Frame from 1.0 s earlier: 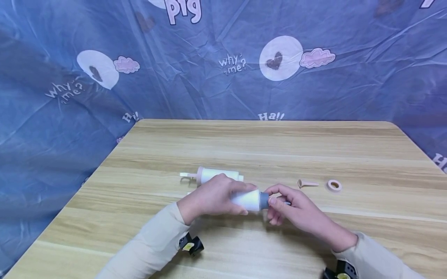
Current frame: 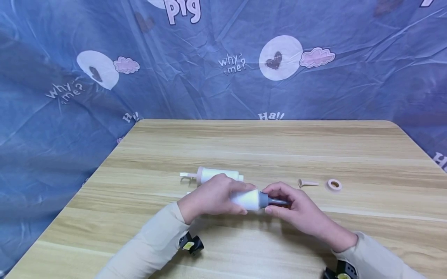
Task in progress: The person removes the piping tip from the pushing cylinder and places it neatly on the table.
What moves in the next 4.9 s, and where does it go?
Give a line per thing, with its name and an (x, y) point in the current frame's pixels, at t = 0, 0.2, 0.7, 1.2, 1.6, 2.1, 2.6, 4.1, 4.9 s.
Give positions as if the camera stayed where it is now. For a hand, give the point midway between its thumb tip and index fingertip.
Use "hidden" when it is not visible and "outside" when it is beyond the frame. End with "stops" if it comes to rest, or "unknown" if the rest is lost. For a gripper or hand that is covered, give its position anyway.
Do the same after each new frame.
white pushing cylinder with gray plunger: (235, 200) (235, 200) (235, 200) (235, 199) (235, 200) (236, 200) (230, 200) (216, 204) (216, 205)
left hand: (256, 203) (256, 202) (256, 202) (256, 202) (255, 202) (255, 202) (250, 203) (235, 209) (235, 210)

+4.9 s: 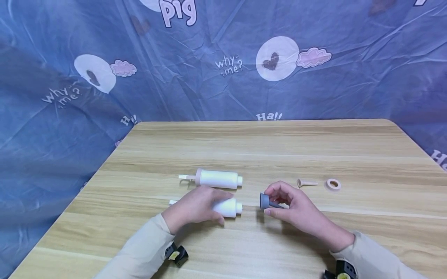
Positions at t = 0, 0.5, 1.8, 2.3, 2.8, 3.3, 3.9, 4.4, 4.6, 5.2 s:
gray piping tip: (275, 205) (273, 204) (270, 203) (262, 198) (262, 196) (260, 197) (249, 204) stops
gray coupler ring: (265, 201) (263, 201) (261, 199) (252, 194) (251, 195) (253, 198) (257, 203) stops
left hand: (233, 211) (248, 201) (265, 201) (256, 195) (254, 196) (257, 199) (260, 205) stops

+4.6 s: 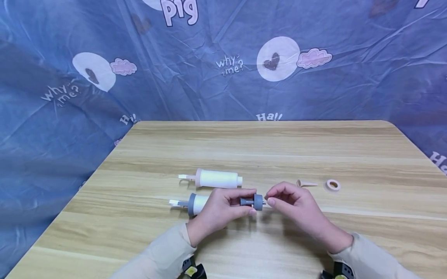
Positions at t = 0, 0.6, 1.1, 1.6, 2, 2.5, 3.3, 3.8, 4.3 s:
gray piping tip: (249, 202) (251, 201) (256, 199) (259, 200) (269, 201) (288, 203) (310, 211) (315, 209) (315, 208)
gray coupler ring: (258, 202) (260, 200) (265, 198) (270, 200) (287, 199) (315, 197) (343, 210) (347, 210) (344, 207)
left hand: (261, 203) (262, 201) (268, 200) (272, 201) (280, 204) (299, 207) (323, 217) (326, 215) (325, 213)
right hand: (273, 201) (268, 204) (270, 202) (275, 202) (293, 201) (321, 198) (348, 209) (351, 210) (347, 209)

